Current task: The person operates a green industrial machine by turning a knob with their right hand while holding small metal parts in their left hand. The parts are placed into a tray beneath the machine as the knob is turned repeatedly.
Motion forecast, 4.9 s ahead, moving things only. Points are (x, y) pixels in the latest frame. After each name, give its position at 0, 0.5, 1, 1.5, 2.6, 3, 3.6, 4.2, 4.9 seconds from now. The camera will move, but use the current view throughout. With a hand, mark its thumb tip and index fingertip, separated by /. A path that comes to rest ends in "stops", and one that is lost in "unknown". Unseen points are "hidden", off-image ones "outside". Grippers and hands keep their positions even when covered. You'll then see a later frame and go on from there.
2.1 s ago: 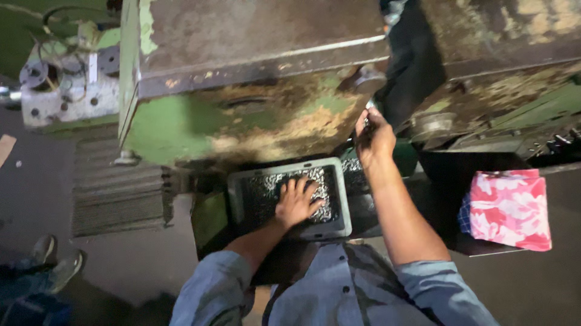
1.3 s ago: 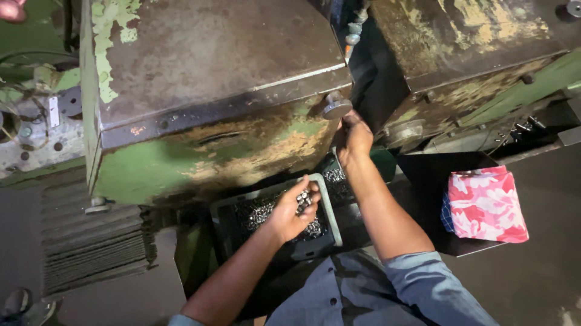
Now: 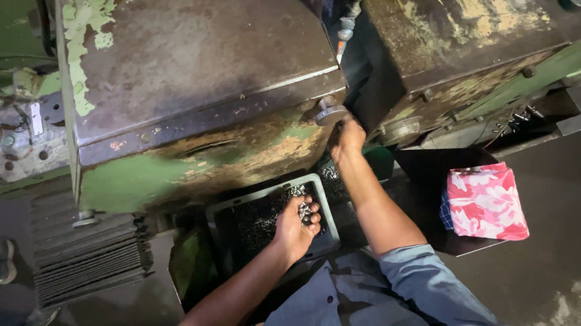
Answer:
handful of small metal pins: (305, 213) (305, 214) (308, 210) (305, 214) (306, 216) (303, 223) (297, 224) stops
left hand: (303, 198)/(307, 202) (305, 198)/(308, 203) (306, 194)/(315, 194) (306, 199)/(310, 203) (309, 202)/(309, 205) (309, 211)/(309, 211) (302, 211)/(303, 213) stops

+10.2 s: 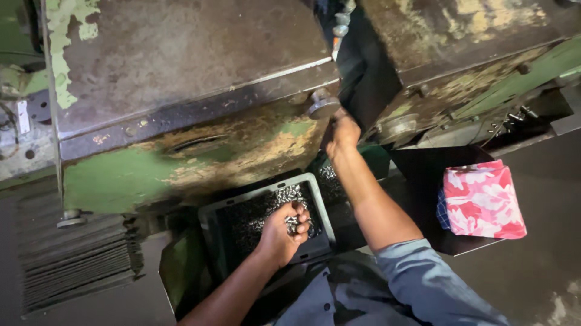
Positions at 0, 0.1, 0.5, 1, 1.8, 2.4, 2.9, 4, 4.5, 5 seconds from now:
handful of small metal pins: (292, 224) (289, 222) (288, 221) (286, 222) (286, 231) (292, 230) (292, 230) (289, 227) (303, 216) (301, 215)
left hand: (296, 210)/(298, 213) (294, 208)/(296, 211) (291, 209)/(292, 211) (290, 210)/(292, 211) (291, 219)/(292, 221) (296, 218)/(297, 219) (296, 217)/(297, 219) (294, 216)/(295, 218) (307, 201)/(310, 204) (305, 201)/(307, 204)
right hand: (333, 106)/(329, 101) (335, 109)/(331, 108) (340, 106)/(338, 103) (336, 106)/(334, 104) (336, 122)/(330, 114) (342, 117)/(338, 117) (340, 116)/(336, 108) (335, 110)/(331, 106) (331, 111)/(327, 106) (334, 107)/(330, 103)

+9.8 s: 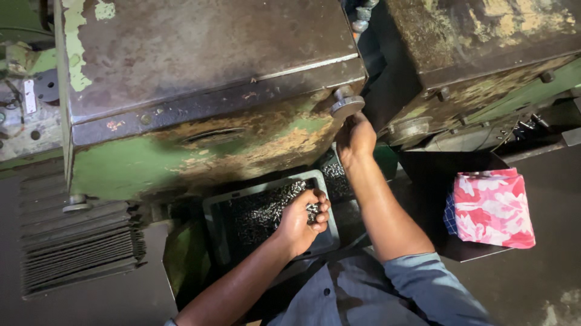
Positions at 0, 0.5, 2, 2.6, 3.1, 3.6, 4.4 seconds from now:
right hand: (354, 108)/(346, 101) (355, 107)/(351, 100) (349, 102)/(347, 102) (346, 100)/(345, 100) (348, 103)/(347, 100) (356, 115)/(351, 114) (353, 108)/(351, 102)

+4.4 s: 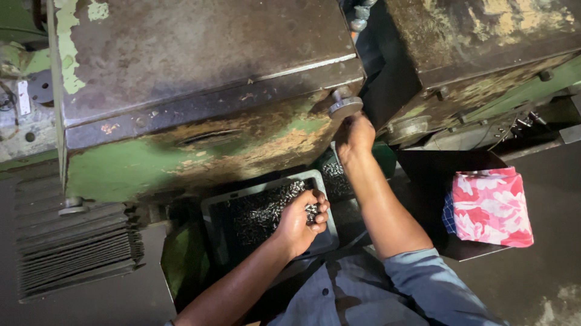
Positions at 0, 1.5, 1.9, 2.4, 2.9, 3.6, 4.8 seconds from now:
left hand: (317, 198)/(318, 202) (317, 199)/(318, 203) (317, 199)/(318, 202) (317, 199)/(318, 202) (317, 198)/(318, 201) (320, 192)/(329, 191) (318, 189)/(328, 198)
right hand: (352, 108)/(349, 102) (344, 99)/(343, 99) (343, 100)/(343, 100) (347, 102)/(343, 100) (352, 119)/(348, 110) (353, 111)/(350, 105) (347, 102)/(343, 103)

